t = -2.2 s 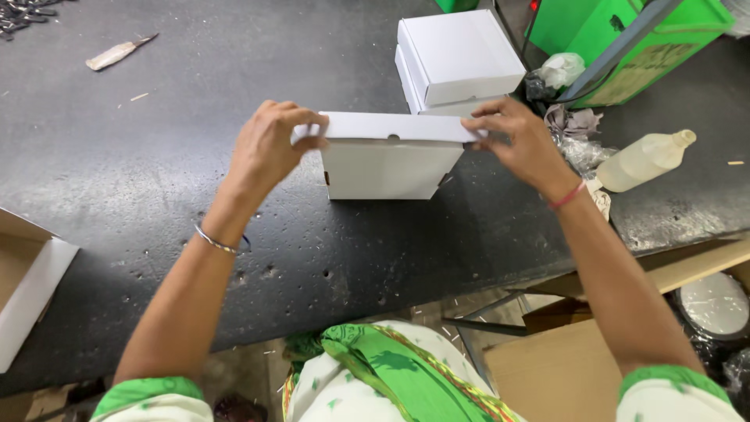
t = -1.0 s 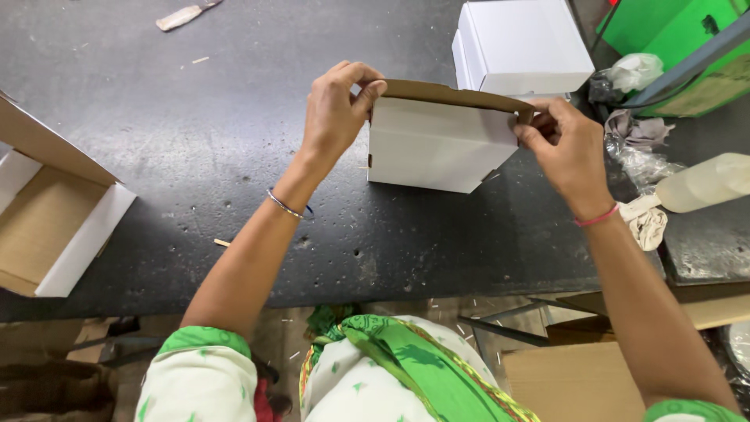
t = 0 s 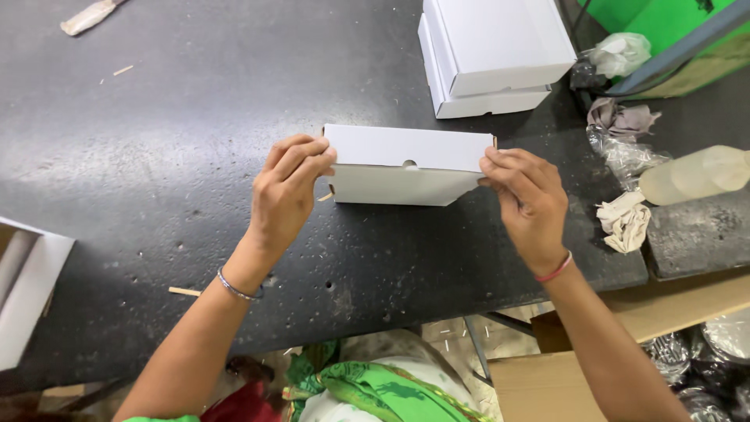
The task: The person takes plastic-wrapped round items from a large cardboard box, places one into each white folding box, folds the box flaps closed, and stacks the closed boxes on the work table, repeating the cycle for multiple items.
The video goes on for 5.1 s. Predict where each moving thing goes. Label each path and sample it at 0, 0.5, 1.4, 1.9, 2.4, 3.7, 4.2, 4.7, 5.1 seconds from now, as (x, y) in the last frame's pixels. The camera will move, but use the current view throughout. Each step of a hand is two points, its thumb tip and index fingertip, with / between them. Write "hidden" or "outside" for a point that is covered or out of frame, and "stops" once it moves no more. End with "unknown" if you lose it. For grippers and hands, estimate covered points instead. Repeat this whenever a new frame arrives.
white folding cardboard box: (405, 164) (408, 174) (404, 170) (456, 150) (504, 12) (529, 35) stops
white folding cardboard box: (12, 260) (12, 260) (12, 260) (12, 260) hidden (351, 190) (382, 207) (391, 206) (389, 214)
white folding cardboard box: (33, 293) (33, 293) (33, 293) (33, 293) hidden (391, 241) (418, 253) (404, 240) (549, 230)
plastic-wrapped round black item: hidden hidden hidden hidden hidden (718, 320) (711, 317) outside (529, 261)
left hand: (320, 168)/(328, 153) (342, 214)/(303, 171) (314, 243)/(290, 178) (396, 221)/(418, 205) unknown
right hand: (486, 180)/(482, 163) (456, 213)/(480, 188) (489, 242)/(470, 235) (556, 168)/(526, 149) (571, 21)/(569, 13) (701, 361)/(686, 350) (723, 324)/(714, 323) (749, 391)/outside (562, 271)/(585, 297)

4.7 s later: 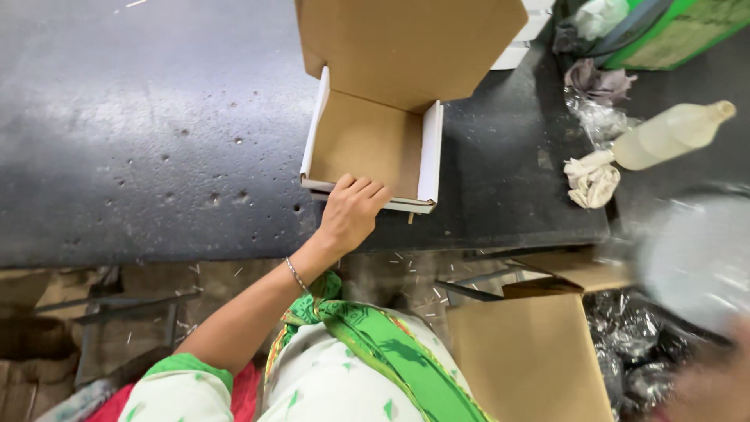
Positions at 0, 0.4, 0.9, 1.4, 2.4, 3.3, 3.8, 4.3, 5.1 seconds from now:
white folding cardboard box: (373, 141) (364, 147) (360, 137) (184, 96) (335, 135) (345, 143) (373, 141) (373, 140) (370, 156)
white folding cardboard box: (375, 158) (511, 157) stops
plastic-wrapped round black item: (697, 264) (485, 174) (471, 169) (362, 119) (506, 157) stops
plastic-wrapped round black item: hidden hidden hidden hidden (651, 319) (718, 361) (367, 137) (357, 143) hidden
left hand: (375, 203)/(384, 197) (371, 214)/(375, 211) (359, 200)/(371, 191) (214, 143)/(222, 136) (315, 194)/(335, 190) (366, 197)/(365, 181) (267, 140)/(251, 114) (300, 20)/(286, 6) (319, 208)/(312, 174)
right hand: (696, 313)/(730, 306) (518, 190)/(539, 216) (496, 186)/(519, 207) (383, 171)/(388, 161) (621, 289)/(647, 288) outside (422, 147)/(421, 130) (442, 34)/(461, 9) (414, 212)/(413, 168)

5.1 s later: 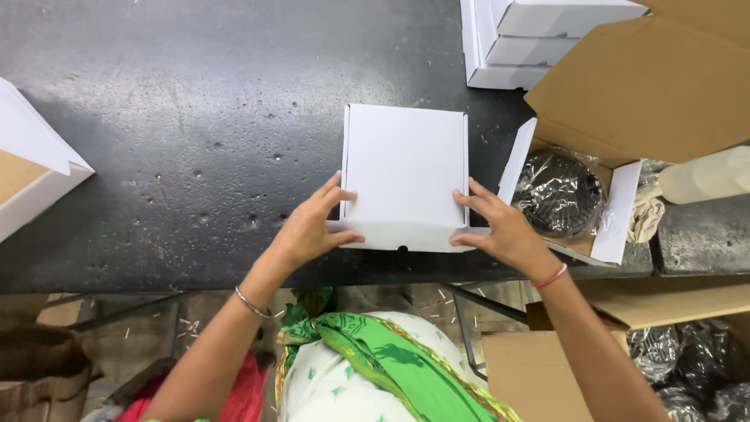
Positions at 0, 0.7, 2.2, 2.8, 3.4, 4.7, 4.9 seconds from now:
white folding cardboard box: (404, 176) (398, 108) (398, 111) (399, 109) (397, 115) outside outside
left hand: (357, 236)/(349, 200) (337, 90)/(308, 45) (339, 86)/(324, 34) (316, 103)/(322, 93) (352, 112)/(325, 55) outside outside
right hand: (456, 243)/(457, 197) (473, 94)/(487, 69) (478, 114)/(493, 74) (483, 128)/(478, 113) (451, 167)/(455, 158) (376, 222)/(385, 213) (417, 260)/(421, 251)

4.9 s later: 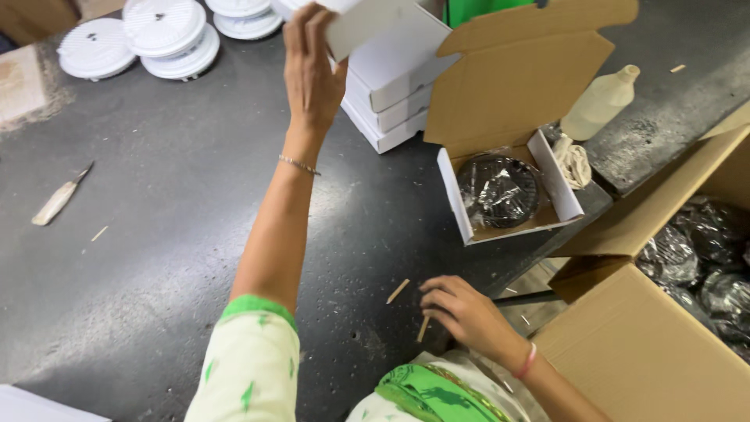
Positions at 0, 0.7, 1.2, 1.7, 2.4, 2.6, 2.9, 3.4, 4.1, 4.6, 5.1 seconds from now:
white folding cardboard box: (349, 18) (404, 36) stops
white folding cardboard box: (507, 188) (500, 189) (420, 243) (421, 251) (422, 254) (418, 244) (425, 230) (409, 172) (406, 165) (412, 174) (407, 173)
left hand: (354, 61)/(333, 19) (442, 134)/(407, 107) (321, 179)/(306, 175) (365, 192)/(329, 168) (393, 323)/(376, 278) (396, 318)/(377, 278) (384, 278)/(353, 236) (348, 169)/(331, 161) (336, 131)/(330, 140) (355, 197)/(339, 151) (354, 182)/(344, 175)
right hand: (430, 317)/(429, 308) (535, 166)/(540, 147) (466, 153)/(479, 128) (473, 151)/(486, 127) (498, 291)/(478, 249) (487, 290)/(474, 248) (495, 236)/(478, 201) (481, 138)/(474, 116) (469, 112)/(469, 108) (477, 164)/(478, 118) (475, 159)/(477, 140)

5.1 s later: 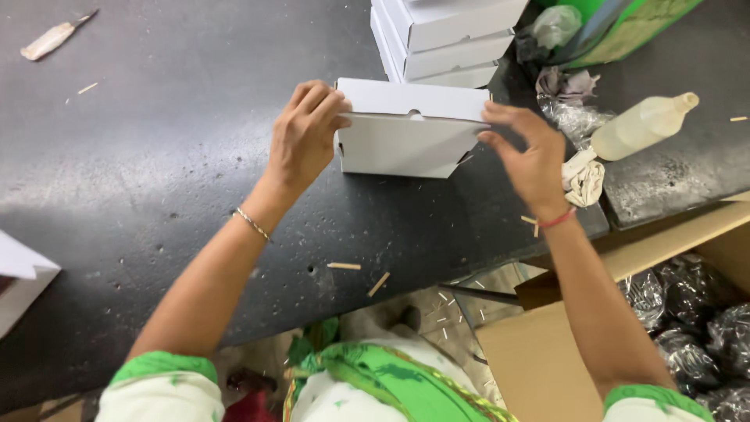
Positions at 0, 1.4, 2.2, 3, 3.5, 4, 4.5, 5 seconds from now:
white folding cardboard box: outside outside outside outside (460, 7) outside stops
white folding cardboard box: (410, 129) (414, 134) hidden outside outside outside stops
white folding cardboard box: (26, 293) (26, 293) (26, 293) (26, 293) (26, 293) (26, 293) (26, 293) (176, 238)
white folding cardboard box: hidden hidden hidden hidden hidden outside outside (164, 233)
white folding cardboard box: hidden hidden hidden hidden hidden outside outside (149, 222)
left hand: (351, 118)/(342, 107) (372, 144)/(371, 90) unknown
right hand: (482, 137)/(491, 116) (437, 288)/(435, 278) (459, 289)/(455, 281) outside outside (527, 80)/(524, 70) (442, 195)/(433, 189) (393, 247)/(386, 235)

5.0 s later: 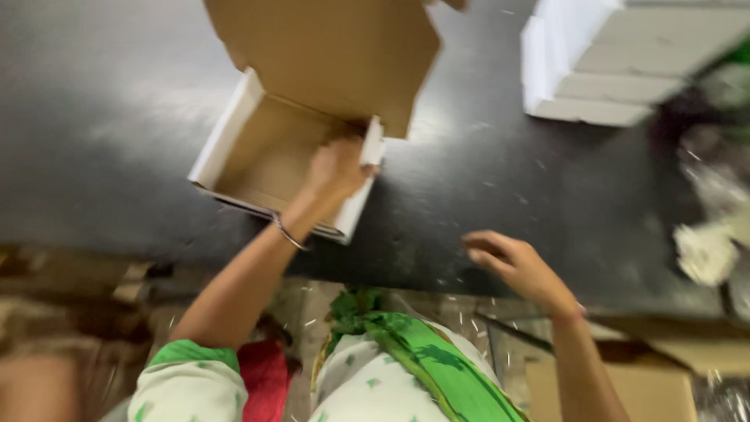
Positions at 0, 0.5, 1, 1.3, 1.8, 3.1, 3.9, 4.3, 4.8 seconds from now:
white folding cardboard box: (293, 173) (472, 229) (593, 232) (619, 239) stops
white folding cardboard box: (289, 164) (370, 149) (411, 185) (433, 203) (450, 195) (475, 195) stops
white folding cardboard box: (287, 150) (375, 126) (387, 139) (395, 146) (215, 107) hidden (351, 175) stops
plastic-wrapped round black item: hidden hidden outside outside hidden outside (682, 413) (576, 270) (635, 239)
plastic-wrapped round black item: hidden hidden hidden hidden hidden hidden (625, 400) (527, 260) (499, 171)
left hand: (371, 167)/(357, 151) (428, 153)/(420, 139) (419, 129)/(411, 121) (431, 153)/(426, 145) (275, 97)/(270, 78) (425, 200)/(421, 180) (595, 335)/(608, 335) (518, 252)/(502, 209) (471, 193)/(513, 169)
right hand: (475, 253)/(470, 240) (461, 227)/(491, 208) (574, 190)/(586, 179) (422, 194)/(447, 175) (494, 193)/(505, 177) outside outside (628, 280)/(617, 268) (672, 243)/(703, 233)

